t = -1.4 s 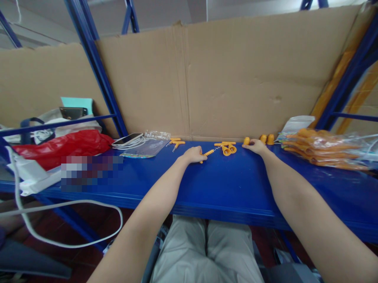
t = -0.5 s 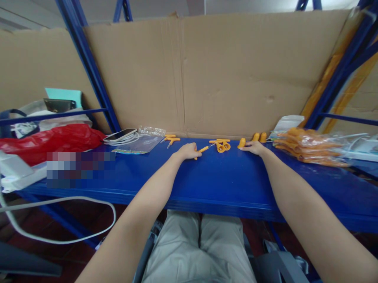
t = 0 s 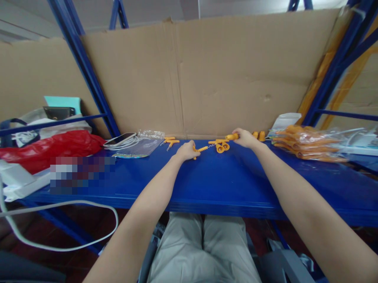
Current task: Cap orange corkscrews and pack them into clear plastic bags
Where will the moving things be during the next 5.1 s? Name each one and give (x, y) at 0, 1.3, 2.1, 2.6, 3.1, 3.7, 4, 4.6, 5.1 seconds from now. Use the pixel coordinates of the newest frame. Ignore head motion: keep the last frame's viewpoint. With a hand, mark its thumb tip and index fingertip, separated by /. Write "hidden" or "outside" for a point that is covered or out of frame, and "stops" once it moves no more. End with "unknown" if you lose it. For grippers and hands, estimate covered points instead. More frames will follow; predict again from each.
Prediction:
orange corkscrew cap: (232, 137) (217, 144) (213, 145) stops
right hand: (235, 140)/(231, 135) (223, 146)/(217, 142) (215, 147)/(212, 141) (212, 146)/(213, 143) (211, 146)/(214, 144) (211, 138)/(218, 151) (213, 135)/(218, 151) (211, 142)/(218, 152) (214, 139)/(217, 149)

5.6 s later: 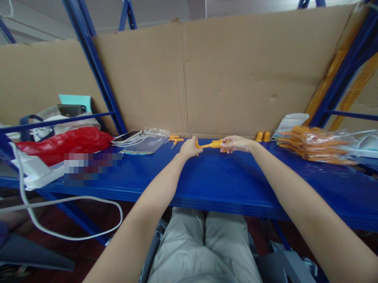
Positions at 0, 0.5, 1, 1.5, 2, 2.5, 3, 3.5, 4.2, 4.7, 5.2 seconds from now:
orange T-handle corkscrew: (203, 146) (203, 146) (203, 146) (203, 147) (203, 147) (203, 147) (204, 145) (204, 146) (201, 141) (209, 141) (210, 141)
left hand: (200, 150)/(197, 142) (200, 150)/(197, 142) (201, 150)/(197, 142) (201, 150)/(197, 142) (201, 150)/(198, 142) (201, 150)/(198, 141) (202, 148)/(200, 137) (202, 150)/(199, 140) (200, 147)/(196, 136) (208, 152)/(211, 144) (216, 153)/(218, 146)
right hand: (218, 144)/(219, 146) (217, 136)/(220, 148) (216, 139)/(220, 149) (215, 141)/(220, 147) (214, 144)/(217, 146) (215, 150)/(214, 147) (212, 150)/(217, 153) (212, 152)/(213, 150) (213, 149)/(214, 144) (213, 143)/(216, 143) (233, 148)/(231, 145)

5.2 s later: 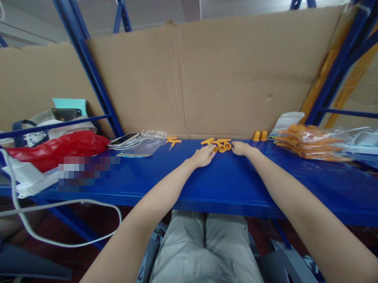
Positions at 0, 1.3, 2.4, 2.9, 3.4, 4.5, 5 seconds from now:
orange T-handle corkscrew: (174, 143) (174, 143) (193, 145) (195, 148) (199, 149) (197, 151) (197, 151)
orange corkscrew cap: (256, 136) (256, 136) (256, 136) (256, 136) (256, 136) (258, 126) (229, 112)
left hand: (215, 153)/(216, 146) (206, 147)/(206, 141) (198, 149)/(202, 151) (198, 151)/(200, 152) (203, 153)/(202, 153) (196, 151)/(198, 147) (193, 153)/(194, 151)
right hand: (232, 148)/(229, 145) (232, 146)/(230, 143) (233, 149)/(230, 149) (232, 149)/(231, 149) (236, 145)/(232, 144) (253, 130)/(252, 127) (229, 115)/(231, 107)

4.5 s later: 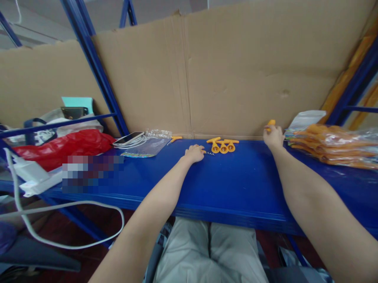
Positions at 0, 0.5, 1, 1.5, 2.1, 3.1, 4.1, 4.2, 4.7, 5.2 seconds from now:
orange corkscrew cap: (270, 126) (240, 110) (240, 142) (231, 147) (233, 147) (229, 146) (227, 147) stops
right hand: (264, 130)/(263, 127) (238, 114)/(241, 105) (243, 143)/(237, 140) (234, 149)/(227, 145) (236, 149)/(230, 145) (232, 149)/(227, 142) (226, 150)/(225, 145) (225, 149)/(226, 146) (227, 148)/(229, 150) (226, 149)/(228, 151)

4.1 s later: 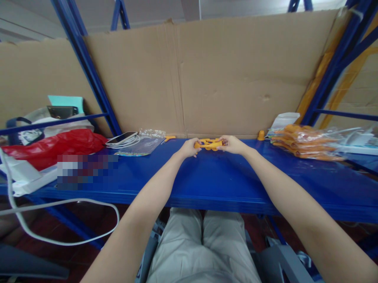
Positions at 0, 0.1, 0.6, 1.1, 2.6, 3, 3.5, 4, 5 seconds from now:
right hand: (216, 148)/(216, 143) (215, 147)/(216, 144) (217, 145)/(219, 148) (216, 146)/(218, 148) (215, 145)/(217, 148) (216, 140)/(219, 151) (216, 145)/(216, 148) (216, 139)/(219, 151) (217, 143)/(217, 142)

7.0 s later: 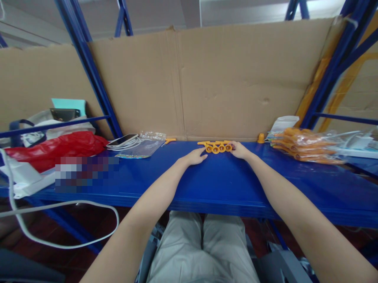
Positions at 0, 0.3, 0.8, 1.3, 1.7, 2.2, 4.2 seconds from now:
orange T-handle corkscrew: (169, 140) (169, 140) (169, 140) (169, 140) (169, 140) (169, 140) (188, 145)
left hand: (207, 156)/(208, 149) (208, 156)/(207, 148) (208, 154)/(207, 149) (203, 156)/(201, 150) (192, 151)/(190, 146) (174, 148)/(170, 148) (193, 152)/(198, 150)

